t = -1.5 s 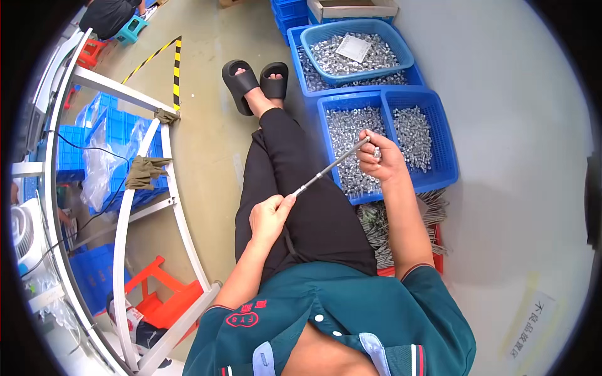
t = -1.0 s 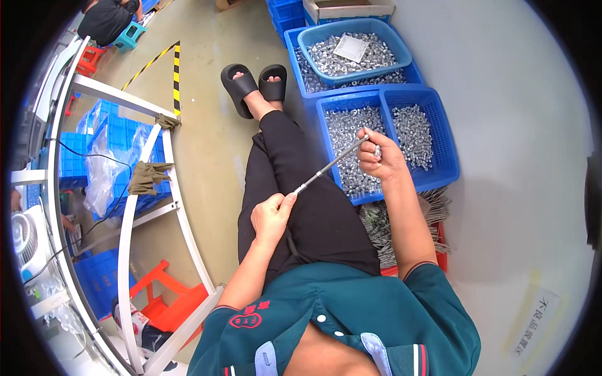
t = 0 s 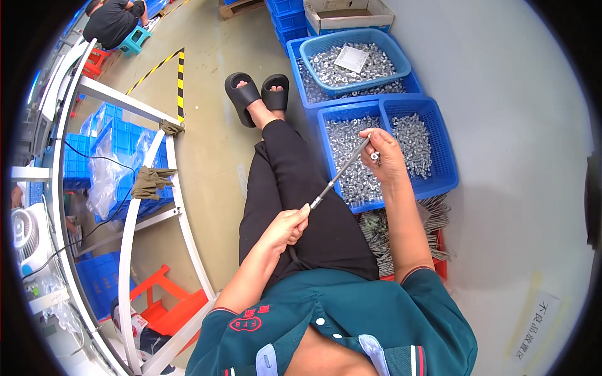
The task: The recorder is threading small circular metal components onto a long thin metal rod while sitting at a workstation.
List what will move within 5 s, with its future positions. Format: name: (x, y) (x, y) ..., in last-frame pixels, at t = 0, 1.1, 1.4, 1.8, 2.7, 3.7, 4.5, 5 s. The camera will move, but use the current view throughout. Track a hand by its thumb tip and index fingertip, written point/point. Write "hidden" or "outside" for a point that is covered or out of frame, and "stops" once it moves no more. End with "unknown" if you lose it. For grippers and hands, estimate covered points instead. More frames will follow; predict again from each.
long thin metal rod: (329, 187) (322, 190) (322, 191) (321, 205) hidden hidden (324, 198) (327, 201)
small metal ring: hidden hidden hidden hidden (374, 140) (373, 149) (369, 150) (369, 155)
left hand: (304, 204)/(297, 226) (298, 211)/(294, 231) (299, 213)/(294, 232) (299, 226)/(295, 245) unknown
right hand: (374, 132)/(361, 135) (354, 160)/(358, 158) (348, 168)/(357, 160) (396, 118)/(387, 121) (384, 137)/(373, 135) (382, 148)/(372, 140) (376, 151)/(370, 143) (377, 154)/(371, 149)

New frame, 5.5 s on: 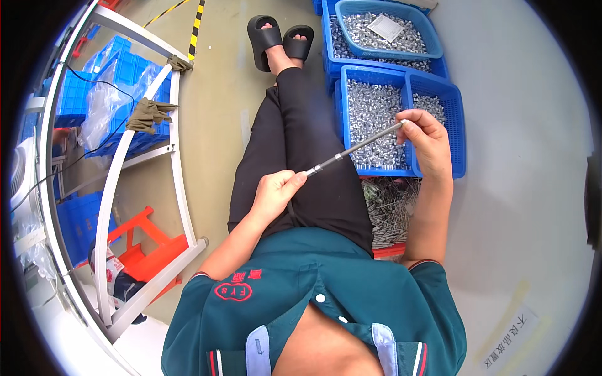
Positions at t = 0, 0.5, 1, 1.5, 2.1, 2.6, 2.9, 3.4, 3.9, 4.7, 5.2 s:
long thin metal rod: (339, 157) (344, 149) (352, 131) (390, 147) (343, 154) (340, 144) stops
handful of small metal rings: hidden hidden hidden hidden hidden hidden hidden (386, 125) (386, 127) (399, 127) (399, 128)
left hand: (303, 175)/(286, 192) (306, 167)/(289, 185) (325, 141)/(325, 167) (369, 166)/(364, 178) (323, 175)/(315, 191) (315, 168)/(308, 187) (316, 169)/(310, 187) (315, 169)/(307, 188) (315, 170)/(309, 186) (307, 164)/(295, 176) (310, 167)/(299, 180)
right hand: (404, 122)/(399, 115) (383, 126)/(383, 130) (339, 152)/(332, 144) (400, 133)/(389, 137) (417, 121)/(409, 124) (355, 132)/(362, 118) (354, 131)/(361, 129) (388, 111)/(382, 113) (387, 113)/(381, 114) (392, 113)/(386, 110) (399, 107)/(385, 108)

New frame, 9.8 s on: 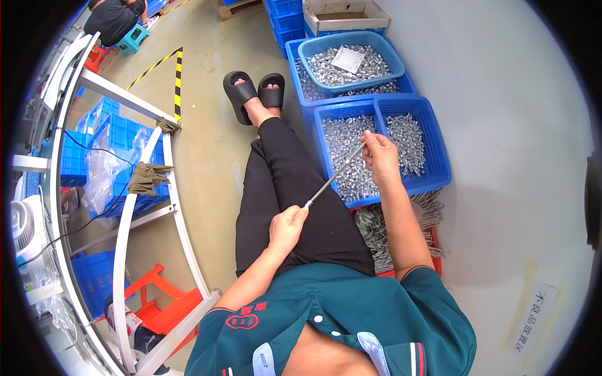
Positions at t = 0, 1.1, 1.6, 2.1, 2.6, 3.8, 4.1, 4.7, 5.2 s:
right hand: (367, 133)/(363, 140) (360, 153)/(352, 154) (374, 140)/(367, 146) (365, 141)/(361, 150) (352, 157)/(343, 162) (368, 145)/(360, 146) (366, 144)/(357, 147) (368, 151)/(356, 150) (375, 143)/(367, 147)

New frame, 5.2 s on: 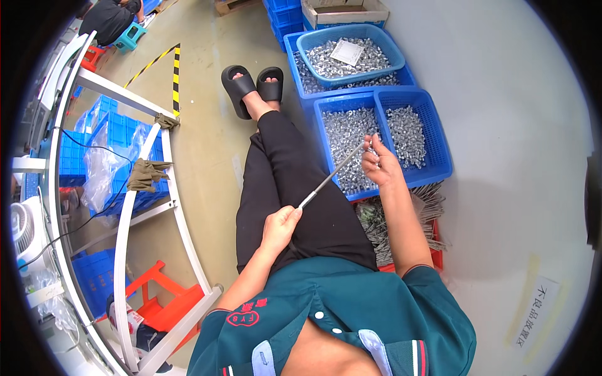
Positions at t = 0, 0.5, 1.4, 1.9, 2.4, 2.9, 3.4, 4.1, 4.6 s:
long thin metal rod: (325, 182) (326, 181) (327, 180) (327, 179) (326, 169) (324, 180) (325, 180) (333, 169) (327, 179)
handful of small metal rings: (374, 158) (370, 159) (377, 149) (376, 151) (375, 155) (376, 155) (374, 154) (367, 173) (377, 151)
left hand: (299, 210)/(291, 222) (301, 208)/(294, 220) (301, 207)/(294, 219) (301, 205)/(293, 217) (303, 196)/(294, 210) (300, 205)/(292, 218) (305, 203)/(300, 213) (314, 191)/(307, 201) (301, 204)/(296, 215)
right hand: (376, 135)/(368, 139) (375, 132)/(365, 135) (373, 131)/(362, 136) (369, 137)/(359, 143) (368, 138)/(359, 142) (373, 135)/(366, 135) (375, 134)/(368, 132) (358, 153)/(352, 153) (377, 136)/(366, 134)

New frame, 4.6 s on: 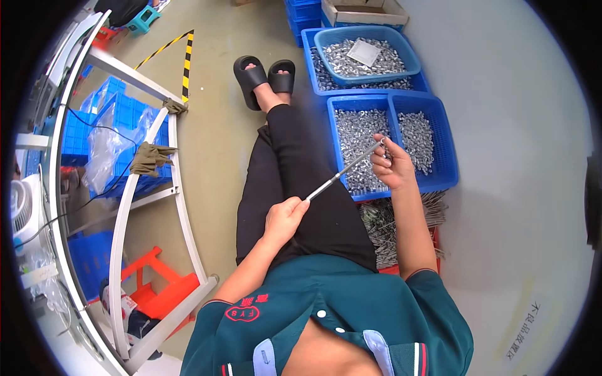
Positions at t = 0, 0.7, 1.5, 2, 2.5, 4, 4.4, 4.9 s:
long thin metal rod: (334, 179) (332, 172) (335, 179) (334, 172) (332, 181) (337, 177) (336, 160) (330, 175)
handful of small metal rings: (387, 155) hidden hidden (381, 165) (386, 162) hidden (369, 168) (380, 157)
left hand: (307, 202)/(300, 213) (305, 199)/(296, 210) (309, 201)/(300, 212) (308, 196)/(298, 209) (303, 206)/(294, 217) (313, 200)/(303, 215) (315, 187)/(305, 203) (305, 200)/(294, 215)
right hand: (388, 140)/(377, 137) (369, 153)/(359, 149) (368, 145)/(369, 148) (378, 154)/(369, 152) (384, 144)/(374, 141) (377, 137)/(369, 138) (364, 148)/(355, 148) (381, 146)/(373, 145)

